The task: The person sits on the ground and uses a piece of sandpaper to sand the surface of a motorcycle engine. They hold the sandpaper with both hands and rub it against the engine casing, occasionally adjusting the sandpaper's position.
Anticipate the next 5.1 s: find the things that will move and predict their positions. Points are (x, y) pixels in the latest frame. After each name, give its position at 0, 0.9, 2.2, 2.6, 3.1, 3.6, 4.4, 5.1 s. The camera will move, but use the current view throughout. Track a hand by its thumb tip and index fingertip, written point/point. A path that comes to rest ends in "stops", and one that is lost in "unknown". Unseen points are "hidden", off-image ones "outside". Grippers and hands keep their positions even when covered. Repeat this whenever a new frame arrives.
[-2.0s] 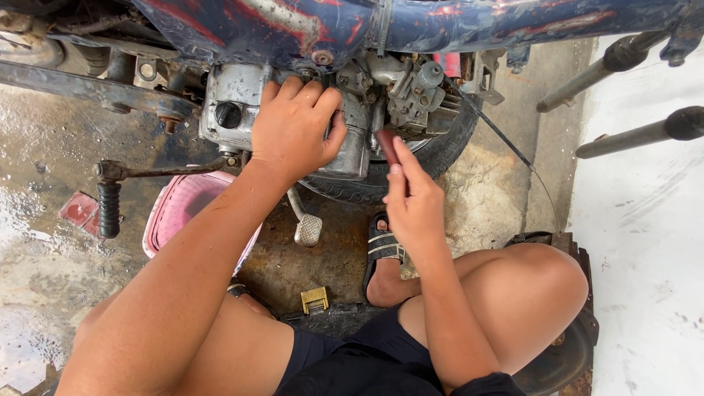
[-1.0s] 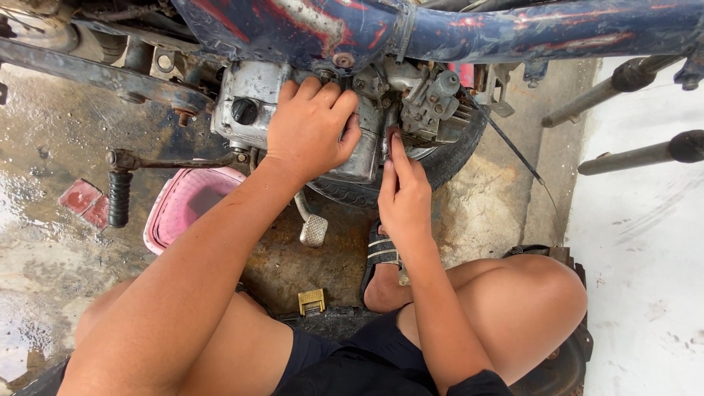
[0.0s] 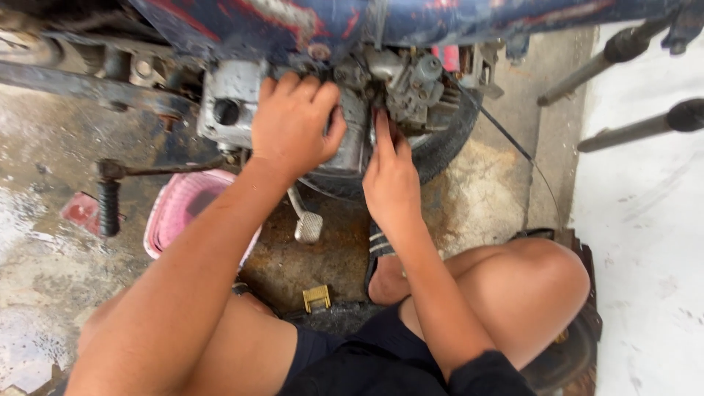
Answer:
folded reddish-brown sandpaper: (384, 123) (384, 141) (383, 141) (385, 124) (385, 134) (386, 139) (403, 187) (407, 213)
left hand: (336, 111)/(327, 104) (338, 111)/(330, 104) (336, 117)/(329, 110) (335, 107)/(325, 101) (337, 111)/(327, 103) (338, 114)/(330, 105) (352, 138)/(350, 124) (379, 181)/(382, 133)
right hand: (378, 147)/(380, 109) (379, 161)/(381, 129) (378, 169)/(379, 131) (378, 152)/(380, 107) (377, 164)/(379, 121) (378, 167)/(378, 122) (413, 207)/(407, 175) (420, 233)/(408, 200)

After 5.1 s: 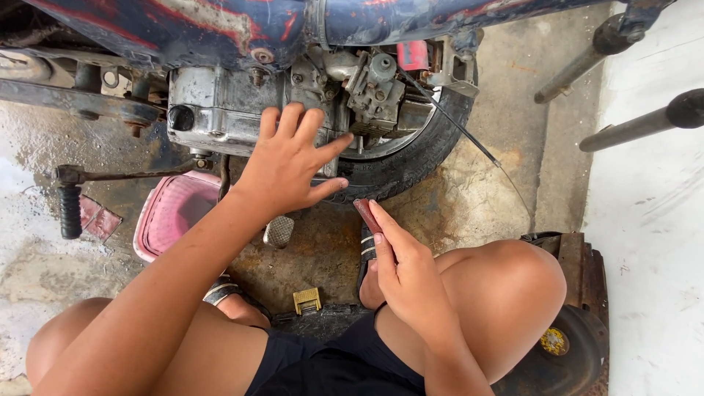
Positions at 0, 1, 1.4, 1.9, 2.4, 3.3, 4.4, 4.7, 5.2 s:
folded reddish-brown sandpaper: (367, 217) (357, 165) (357, 138) (344, 129) (342, 149) (355, 121) (350, 140) (351, 138) (353, 128)
left hand: (346, 184)/(347, 135) (290, 169)/(286, 123) (288, 168)/(288, 124) (291, 169)/(293, 124) (291, 166)/(292, 124) (295, 159)/(288, 129) stops
right hand: (379, 238)/(370, 203) (361, 189)/(355, 157) (343, 157)/(346, 122) (344, 147)/(342, 114) (331, 166)/(346, 117) (344, 147)/(347, 107) (342, 167)/(340, 125) (342, 167)/(340, 124) (345, 159)/(342, 116)

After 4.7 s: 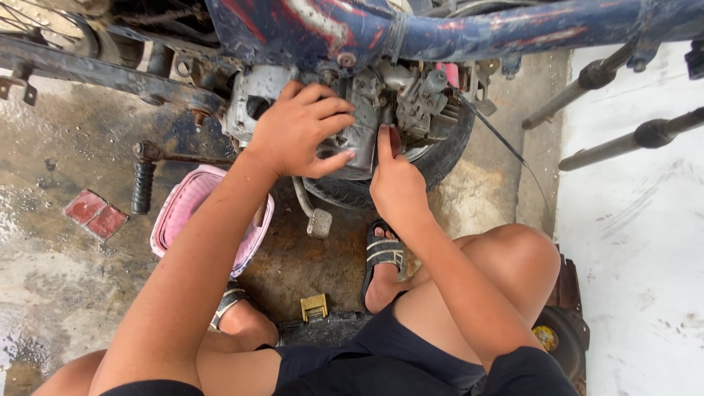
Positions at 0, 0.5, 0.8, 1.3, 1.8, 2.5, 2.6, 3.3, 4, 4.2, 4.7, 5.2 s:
folded reddish-brown sandpaper: (392, 141) (395, 131) (393, 129) (395, 122) (394, 121) (392, 123) (392, 122) (393, 140) (395, 130) (395, 129) (393, 133) (393, 197)
right hand: (382, 166)/(382, 128) (385, 158)/(386, 120) (384, 152)/(387, 117) (383, 139)/(391, 104) (388, 135)/(392, 103) (387, 144)/(389, 110) (387, 139)/(392, 104) (384, 160)/(382, 121) (386, 155)/(387, 115) (387, 154)/(387, 110) (379, 158)/(385, 117) (398, 197)/(386, 176)

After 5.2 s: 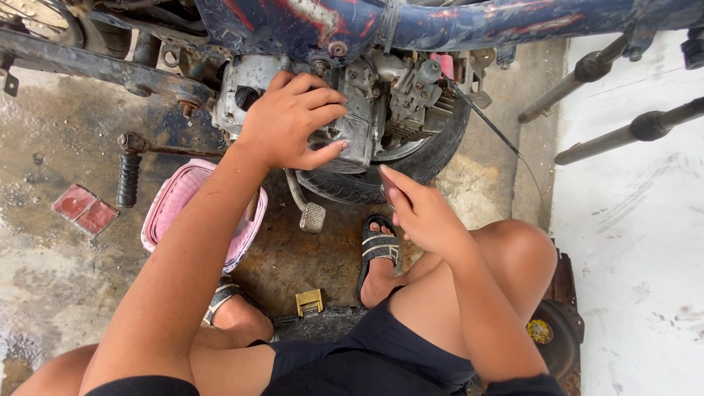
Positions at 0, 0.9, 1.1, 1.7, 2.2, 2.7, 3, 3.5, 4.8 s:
folded reddish-brown sandpaper: (388, 189) (444, 222) (445, 213) (410, 182) (381, 176) (372, 175) (367, 190) (368, 167) (342, 185)
left hand: (345, 146)/(345, 110) (391, 162)/(375, 124) (374, 179)/(367, 156) (396, 177)/(398, 150) (342, 168)/(363, 114) (326, 156)/(363, 147) (333, 193)/(367, 180) (341, 166)/(322, 182) (334, 174)/(337, 154)
right hand: (394, 189)/(381, 168) (444, 232)/(431, 203) (446, 218)/(432, 197) (397, 202)/(408, 165) (384, 195)/(382, 158) (386, 189)/(367, 158) (386, 200)/(363, 174) (373, 197)/(373, 149) (378, 202)/(364, 212)

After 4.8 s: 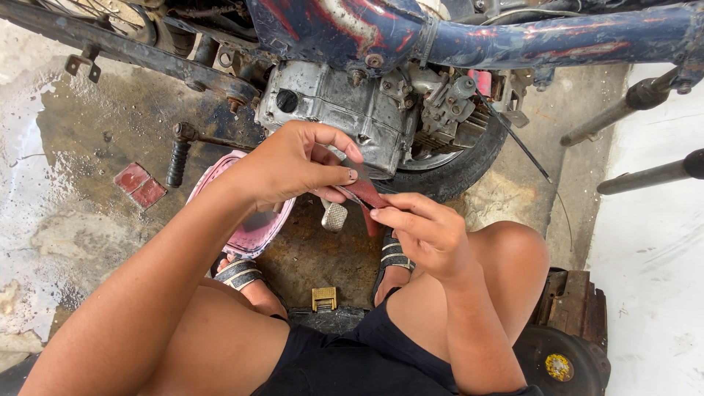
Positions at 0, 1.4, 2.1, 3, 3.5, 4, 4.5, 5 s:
folded reddish-brown sandpaper: (362, 192) (373, 204) (378, 192) (374, 195) (371, 207) (389, 189) (397, 160) (397, 154)
left hand: (355, 181)/(361, 164) (355, 208)/(377, 197) (381, 176)/(391, 180) (375, 186)/(380, 186) (382, 181)/(378, 183) (390, 163)/(385, 165) (395, 130)/(387, 139) (401, 129)/(386, 132)
right hand: (394, 213)/(379, 221) (387, 198)/(399, 182) (407, 197)/(407, 176) (392, 202)/(394, 175) (386, 185)/(409, 187) (366, 200)/(397, 156) (383, 169)/(402, 137) (382, 165)/(401, 135)

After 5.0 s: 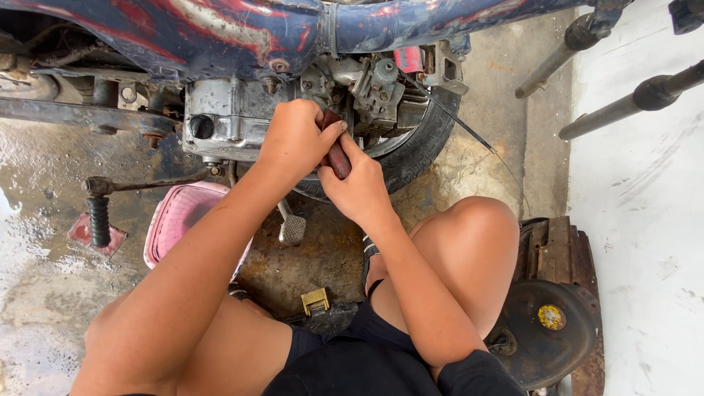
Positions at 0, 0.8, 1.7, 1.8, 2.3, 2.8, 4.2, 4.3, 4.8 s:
folded reddish-brown sandpaper: (337, 150) (340, 136) (344, 120) (342, 129) (350, 137) (350, 142) (345, 129) (343, 126) (341, 131)
left hand: (335, 123)/(321, 129) (309, 139)/(302, 121) (335, 134)/(331, 112) (321, 128)/(317, 107) (325, 143)/(328, 118) (331, 170)/(348, 137) (304, 150)/(306, 131) (305, 149)/(307, 129) (308, 154)/(312, 128)
right hand: (321, 167)/(337, 128) (341, 146)/(338, 128) (344, 129)/(332, 135) (341, 136)/(330, 124) (355, 138)/(342, 152) (360, 128)/(352, 151) (351, 126)/(339, 152) (347, 123)/(336, 151) (345, 128)/(337, 163)

